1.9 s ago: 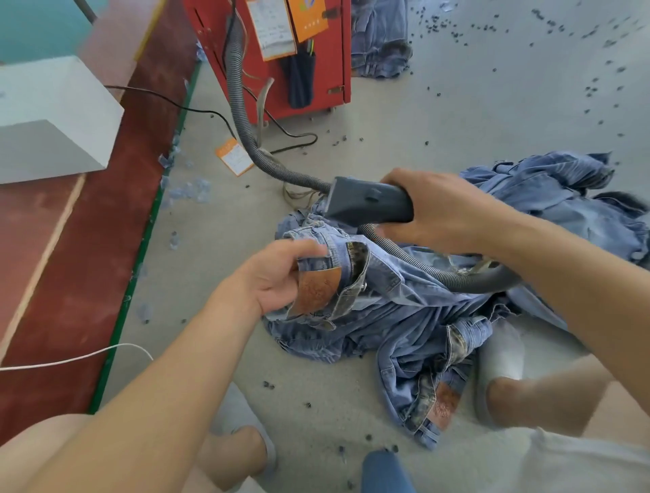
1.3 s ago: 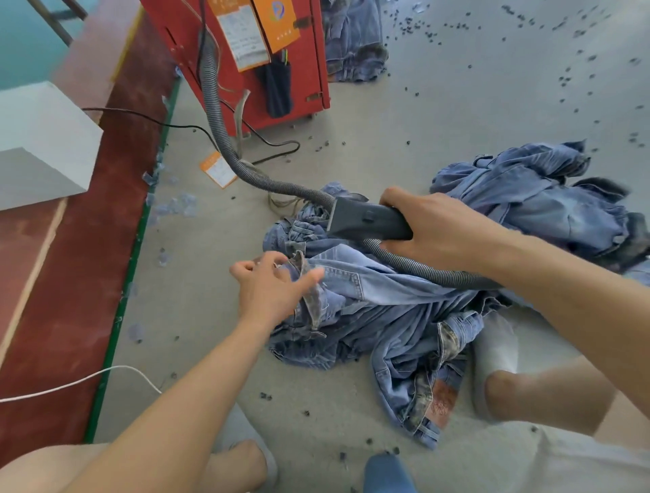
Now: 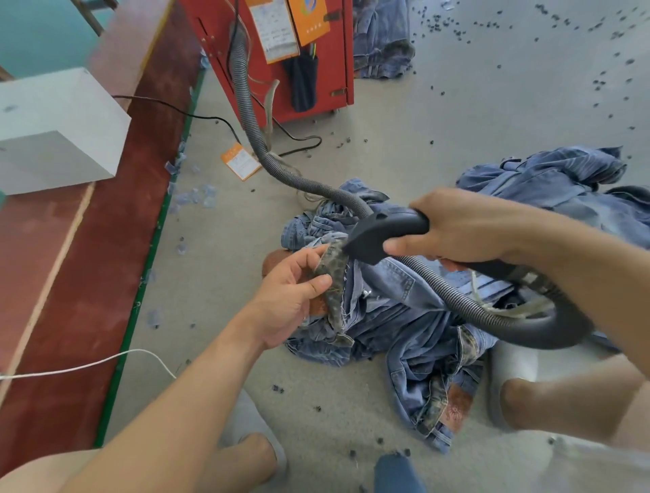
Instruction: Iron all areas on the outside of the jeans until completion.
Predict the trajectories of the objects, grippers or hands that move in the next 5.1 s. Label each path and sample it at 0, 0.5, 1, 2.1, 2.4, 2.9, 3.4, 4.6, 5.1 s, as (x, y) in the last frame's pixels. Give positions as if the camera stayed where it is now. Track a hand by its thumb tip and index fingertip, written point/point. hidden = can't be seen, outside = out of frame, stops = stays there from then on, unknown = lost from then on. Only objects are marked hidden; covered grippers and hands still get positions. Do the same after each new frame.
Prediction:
dark gray handheld tool with ribbed hose: (406, 230) (398, 228) (403, 215) (406, 255) (408, 229) (422, 225) (406, 272) (420, 254) (434, 233)
blue jeans with leather patch and camouflage pocket flaps: (376, 297) (376, 293) (380, 292) (363, 305) (367, 299) (367, 296) (363, 306) (369, 297) (374, 295)
left hand: (330, 280)/(319, 278) (338, 277)/(337, 274) (338, 264)/(336, 261) (312, 245)/(332, 247) (310, 251)/(322, 247) (312, 236)/(325, 250) (335, 264)/(331, 259) (324, 249)/(333, 245) (325, 245)/(339, 238)
right hand: (384, 243)/(408, 245) (375, 241)/(395, 242) (381, 228)/(402, 231) (390, 276)/(413, 268) (392, 252)/(410, 246) (405, 246)/(414, 238) (399, 285)/(394, 266) (414, 263)/(413, 248) (420, 258)/(426, 248)

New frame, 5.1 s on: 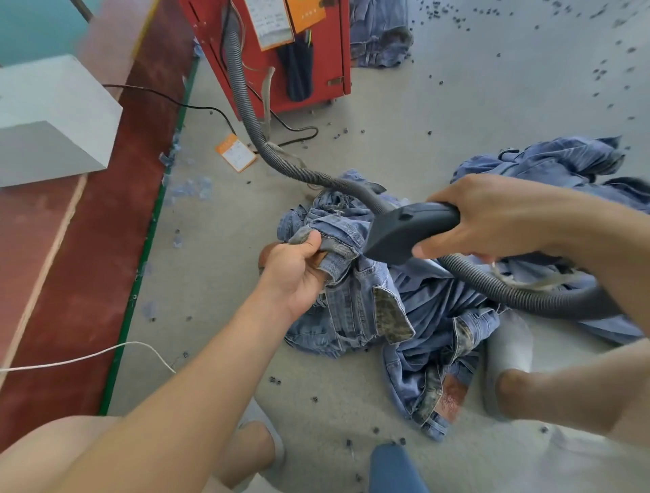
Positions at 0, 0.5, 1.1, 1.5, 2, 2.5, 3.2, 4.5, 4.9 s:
dark gray handheld tool with ribbed hose: (429, 224) (429, 220) (408, 214) (403, 202) (421, 184) (443, 164) (459, 169) (405, 214) (403, 238)
left hand: (320, 236)/(334, 229) (319, 236)/(334, 227) (324, 231)/(347, 230) (354, 242)/(368, 217) (352, 234)/(358, 241) (323, 218)/(341, 212) (314, 218)/(336, 212) (341, 227)/(354, 238) (336, 233)/(354, 234)
right hand: (415, 249)/(420, 239) (411, 243)/(427, 238) (387, 235)/(404, 231) (364, 228)/(401, 216) (405, 212)/(411, 204) (418, 183)/(436, 171) (432, 184)/(447, 180) (388, 234)/(393, 220) (392, 258)/(400, 248)

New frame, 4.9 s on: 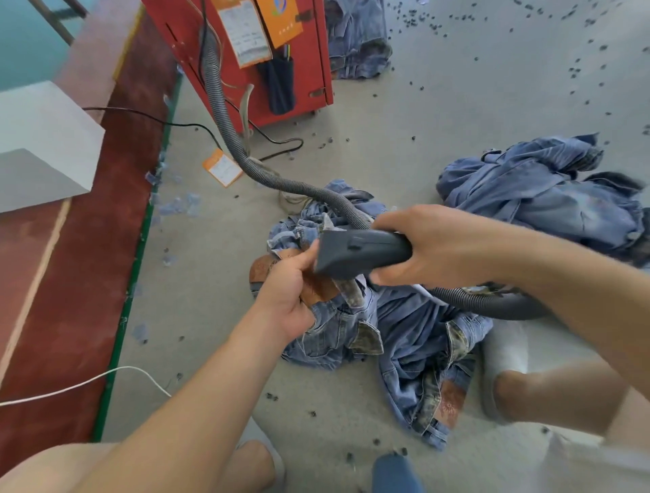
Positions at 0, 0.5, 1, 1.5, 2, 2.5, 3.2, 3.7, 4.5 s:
dark gray handheld tool with ribbed hose: (384, 250) (387, 227) (390, 251) (400, 249) (407, 210) (420, 196) (414, 246) (354, 272) (433, 277)
blue jeans with leather patch and camouflage pocket flaps: (361, 303) (363, 302) (354, 302) (358, 300) (365, 296) (355, 281) (344, 282) (325, 300) (353, 304)
left hand: (321, 246)/(338, 247) (336, 258)/(344, 254) (325, 245)/(338, 246) (321, 251)/(330, 245) (329, 261)/(344, 256) (288, 235)/(309, 221) (257, 245)/(281, 250) (252, 256)/(269, 253) (266, 312)/(282, 304)
right hand: (374, 271)/(381, 261) (372, 248)/(383, 242) (386, 273)/(388, 262) (394, 265)/(386, 253) (398, 231)/(403, 223) (404, 219)/(415, 208) (413, 254)/(403, 243) (350, 283)/(335, 262) (445, 272)/(419, 270)

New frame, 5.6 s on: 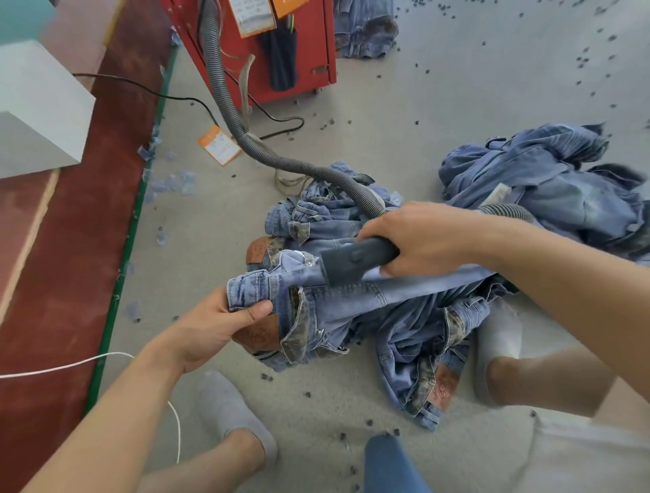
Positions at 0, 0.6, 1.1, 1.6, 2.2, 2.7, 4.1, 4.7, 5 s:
dark gray handheld tool with ribbed hose: (376, 254) (392, 258) (418, 193) (410, 188) (416, 205) (380, 187) (421, 208) (413, 176) (348, 219)
blue jeans with leather patch and camouflage pocket flaps: (355, 298) (353, 297) (361, 283) (353, 261) (351, 270) (360, 261) (363, 257) (359, 259) (362, 278)
left hand: (273, 303)/(285, 283) (271, 306)/(284, 288) (265, 284)/(290, 291) (276, 266)/(294, 239) (247, 257)/(265, 258) (302, 265)/(304, 256) (263, 264)/(288, 233) (222, 199)/(267, 213) (248, 201)/(300, 220)
right hand: (384, 264)/(369, 258) (403, 260)/(382, 257) (415, 213)/(406, 190) (394, 211)/(411, 192) (403, 228)/(413, 207) (385, 220)/(354, 196) (411, 224)/(382, 159) (400, 201)/(391, 172) (335, 239)/(336, 218)

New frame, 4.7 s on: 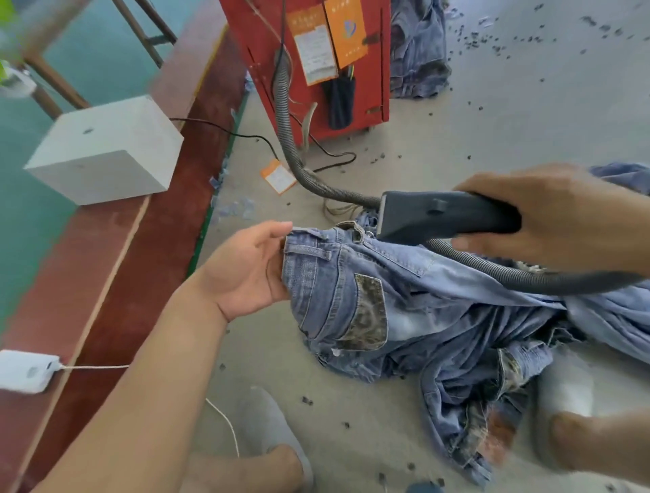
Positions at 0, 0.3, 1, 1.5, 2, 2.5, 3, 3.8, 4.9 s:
dark gray handheld tool with ribbed hose: (472, 215) (405, 251) (449, 221) (455, 190) (475, 165) (497, 205) (490, 221) (507, 187) (443, 242)
blue jeans with leather patch and camouflage pocket flaps: (411, 290) (414, 308) (396, 286) (407, 272) (412, 260) (413, 273) (423, 271) (415, 274) (400, 292)
left hand: (290, 228)/(326, 241) (312, 230)/(358, 249) (298, 209)/(363, 207) (336, 204)/(334, 207) (360, 208)/(377, 219) (371, 238)/(370, 221) (359, 242)/(363, 220) (344, 240)/(354, 221) (332, 290)/(345, 276)
right hand: (459, 238)/(449, 210) (393, 269)/(393, 249) (415, 242)/(435, 258) (430, 222)/(437, 220) (448, 199)/(451, 194) (480, 235)/(473, 202) (475, 239)/(485, 235) (495, 211)/(501, 198) (430, 264)/(449, 253)

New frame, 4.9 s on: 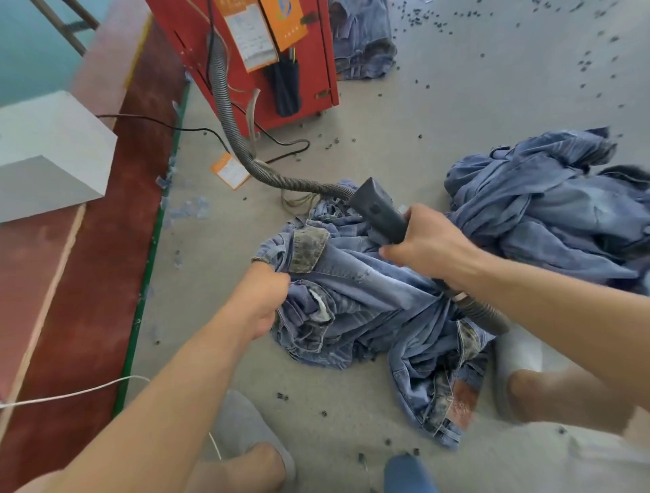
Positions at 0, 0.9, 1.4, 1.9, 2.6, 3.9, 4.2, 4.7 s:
dark gray handheld tool with ribbed hose: (392, 226) (379, 181) (420, 197) (402, 231) (404, 232) (393, 217) (385, 215) (349, 189)
blue jeans with leather patch and camouflage pocket flaps: (355, 280) (371, 257) (364, 268) (361, 277) (366, 281) (352, 270) (351, 269) (333, 262)
left hand: (288, 286)/(300, 270) (326, 238)/(334, 223) (305, 230)/(338, 233) (309, 226)/(338, 229) (313, 227)/(348, 231) (250, 206)/(289, 218) (237, 196)/(277, 199) (239, 151)/(281, 143)
right hand: (381, 249)/(399, 236) (375, 205)/(385, 187) (417, 220)/(407, 195) (400, 247)/(385, 232) (401, 243)/(397, 233) (386, 233)/(401, 217) (376, 234)/(390, 213) (312, 215)/(359, 189)

